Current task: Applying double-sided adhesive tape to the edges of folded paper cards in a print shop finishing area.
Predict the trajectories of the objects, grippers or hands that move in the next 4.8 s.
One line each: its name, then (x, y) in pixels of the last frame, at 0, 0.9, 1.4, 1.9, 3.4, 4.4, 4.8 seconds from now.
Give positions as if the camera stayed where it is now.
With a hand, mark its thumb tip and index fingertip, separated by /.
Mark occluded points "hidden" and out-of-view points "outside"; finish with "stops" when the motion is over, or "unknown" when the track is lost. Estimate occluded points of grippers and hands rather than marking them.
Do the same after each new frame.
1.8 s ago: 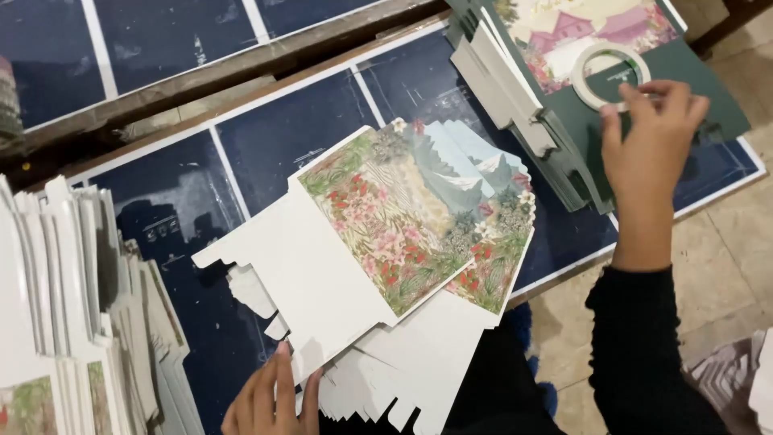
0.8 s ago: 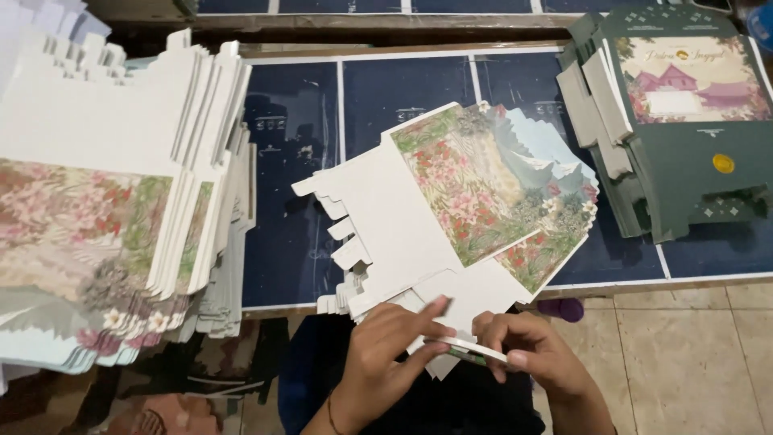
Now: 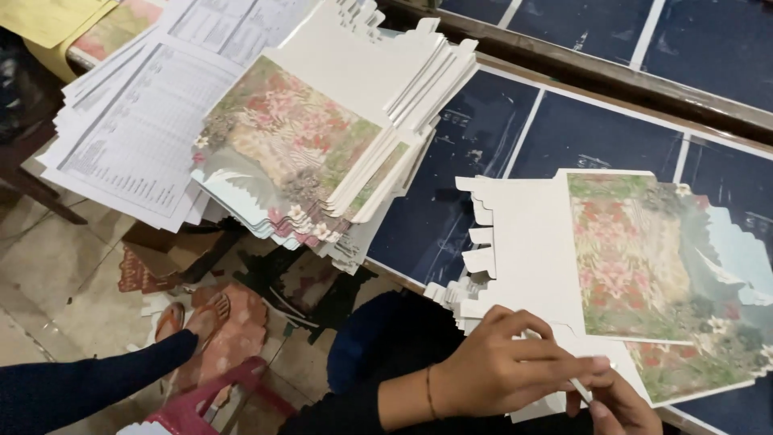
white double-sided tape roll: (565, 372) (609, 434) (617, 388) outside (594, 403) (512, 356) (620, 383)
left hand: (573, 373)/(597, 356) outside/(562, 361) (565, 375)/(560, 309) (537, 349)/(535, 287) (473, 326)/(488, 274) (457, 307)/(455, 257) (459, 303)/(457, 257)
right hand: (595, 400)/(575, 384) outside/(641, 347) (568, 389)/(625, 304) (570, 372)/(582, 377) (541, 356)/(546, 355) (464, 318)/(469, 321) (567, 326)/(579, 331)

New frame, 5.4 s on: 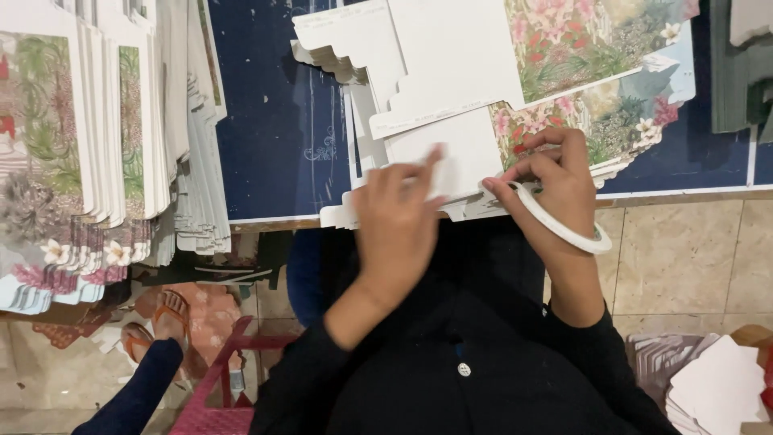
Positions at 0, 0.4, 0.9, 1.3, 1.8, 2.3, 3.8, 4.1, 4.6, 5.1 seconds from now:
white double-sided tape roll: (559, 219) (567, 196) (545, 233) (542, 218) (513, 213) (581, 152) (497, 185) (471, 175) (443, 241) (439, 242)
fanned stack of floral die-cut cards: (501, 103) (511, 93) (508, 96) (501, 88) (510, 90) (496, 86) (491, 82) (484, 93) (476, 108) (476, 108)
left hand: (440, 196)/(438, 150) (446, 165)/(462, 139) (471, 169)/(492, 141) (352, 173)/(347, 134) (375, 190)/(370, 146) (378, 197)/(365, 157) (380, 212)/(373, 171) (368, 216)/(359, 176) (353, 215)/(318, 166) (359, 210)/(321, 162)
right hand: (487, 176)/(509, 176) (496, 153)/(509, 148) (492, 178)/(502, 178) (467, 168)/(486, 155) (430, 181)/(449, 156) (565, 63)/(605, 67) (456, 90)/(469, 81) (387, 159)/(422, 114) (370, 215)/(371, 212) (370, 211)/(373, 212)

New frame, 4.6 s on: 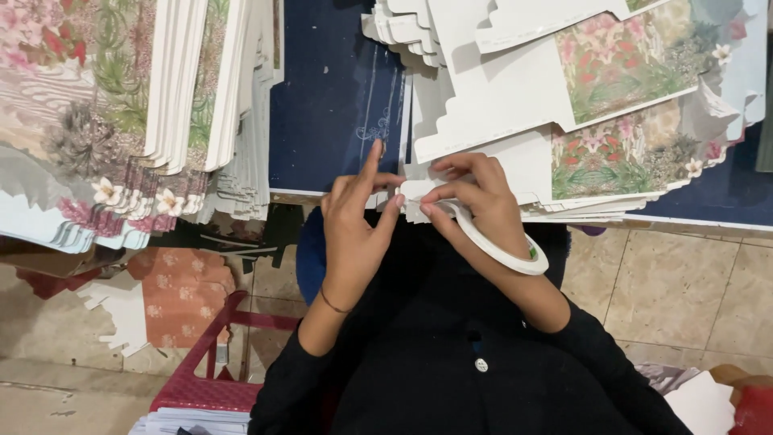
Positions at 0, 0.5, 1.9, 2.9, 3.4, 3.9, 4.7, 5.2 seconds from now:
white double-sided tape roll: (495, 238) (487, 239) (623, 220) (542, 250) (496, 239) (605, 233) (628, 217) (631, 223)
fanned stack of floral die-cut cards: (556, 106) (556, 106) (593, 108) (570, 109) (570, 109) (570, 109) (592, 101) (584, 103)
left hand: (401, 200)/(378, 145) (408, 196)/(380, 142) (512, 178)/(535, 157) (429, 208)/(422, 165) (414, 199)/(408, 147) (424, 202)/(415, 145) (503, 167)/(517, 129) (545, 180)/(562, 128)
right hand: (423, 202)/(425, 199) (419, 199)/(423, 200) (571, 161)/(577, 157) (479, 195)/(483, 188) (433, 202)/(436, 199) (537, 184)/(553, 186) (574, 165)/(586, 167) (577, 165)/(588, 168)

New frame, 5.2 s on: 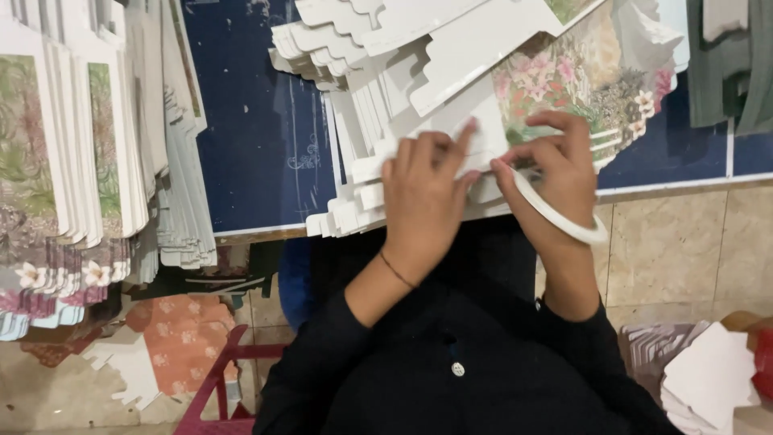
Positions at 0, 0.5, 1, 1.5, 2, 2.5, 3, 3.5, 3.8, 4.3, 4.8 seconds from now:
white double-sided tape roll: (558, 205) (556, 203) (499, 239) (442, 253) (555, 214) (582, 211) (541, 215) (464, 247) (442, 247) (561, 211) (592, 215)
fanned stack of floral die-cut cards: (495, 94) (496, 93) (499, 103) (499, 103) (499, 103) (518, 86) (509, 99) (499, 107) (499, 107) (499, 107) (520, 87)
left hand: (474, 176)/(473, 124) (456, 177)/(476, 156) (379, 192)/(408, 158) (367, 224)/(334, 168) (368, 222)/(334, 165) (443, 148)/(473, 115) (457, 177)/(480, 155) (355, 209)/(348, 154) (363, 223)/(328, 168) (367, 220)/(351, 169) (448, 155)/(488, 125)
right hand: (498, 157)/(509, 158) (500, 146)/(506, 145) (437, 200)/(439, 190) (372, 225)/(376, 223) (489, 179)/(505, 177) (509, 150)/(526, 156) (489, 163)/(493, 162) (394, 224)/(400, 220) (374, 218)/(381, 220) (496, 177)/(512, 172) (522, 150)/(538, 160)

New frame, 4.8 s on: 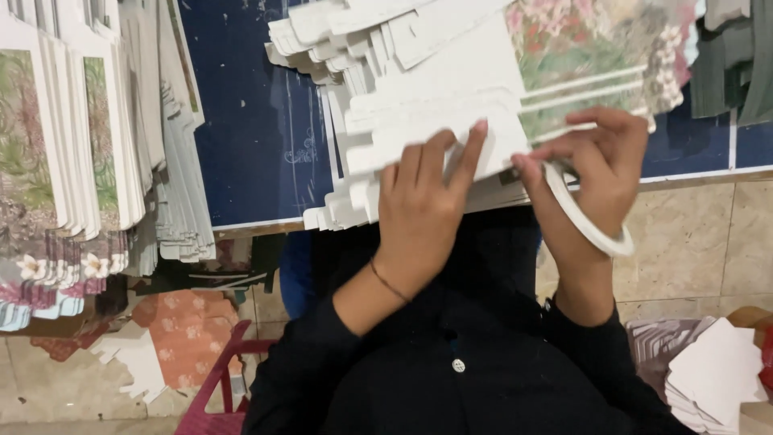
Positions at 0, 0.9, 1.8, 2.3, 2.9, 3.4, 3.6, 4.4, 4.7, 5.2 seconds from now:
white double-sided tape roll: (586, 209) (546, 166) (435, 221) (552, 184) (558, 197) (507, 233) (449, 243) (560, 202) (587, 218) (556, 201)
fanned stack of floral die-cut cards: (513, 82) (511, 77) (497, 90) (497, 90) (510, 89) (502, 98) (502, 98) (502, 98) (517, 87) (505, 91)
left hand: (443, 151)/(481, 120) (444, 154)/(462, 130) (357, 195)/(341, 145) (362, 192)/(341, 142) (451, 182)/(473, 160) (407, 191)/(433, 160) (362, 218)/(352, 165) (407, 206)/(405, 159) (439, 177)/(490, 146) (444, 179)/(465, 155)
right hand: (516, 145)/(532, 154) (495, 124)/(499, 122) (372, 194)/(374, 195) (481, 152)/(497, 150) (500, 149)/(507, 148) (448, 193)/(453, 187) (381, 222)/(385, 218) (497, 171)/(513, 170) (521, 154)/(537, 163) (499, 151)/(504, 152)

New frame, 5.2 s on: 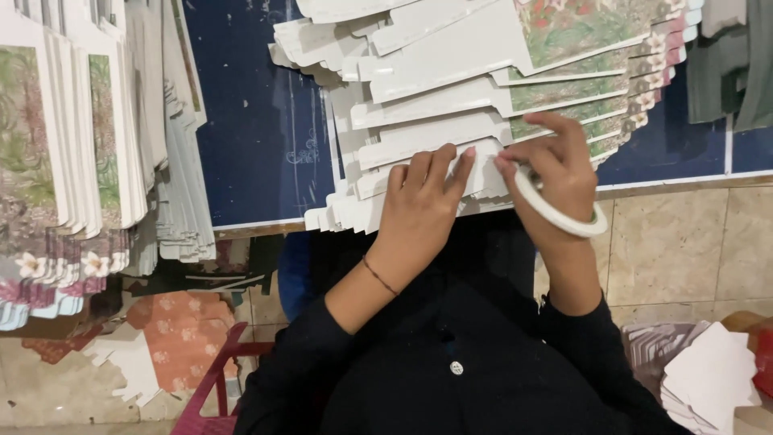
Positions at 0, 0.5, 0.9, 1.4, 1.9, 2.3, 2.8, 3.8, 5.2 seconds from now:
white double-sided tape roll: (559, 201) (520, 230) (445, 249) (553, 221) (576, 223) (571, 205) (537, 185) (481, 230) (558, 208)
fanned stack of floral die-cut cards: (510, 91) (508, 94) (508, 94) (508, 94) (509, 85) (501, 70) (500, 66) (511, 83) (520, 85)
left hand: (447, 177)/(469, 154) (417, 182)/(444, 157) (356, 225)/(345, 176) (374, 227)/(348, 179) (485, 221)/(483, 154) (413, 146)/(449, 109) (411, 134)/(426, 85) (355, 191)/(341, 134) (460, 187)/(481, 167)
right hand: (503, 151)/(508, 151) (457, 188)/(461, 182) (380, 225)/(386, 226) (484, 185)/(500, 186) (513, 177)/(526, 176) (506, 144)/(518, 150) (484, 142)/(492, 137) (415, 199)/(415, 194) (504, 160)/(509, 161)

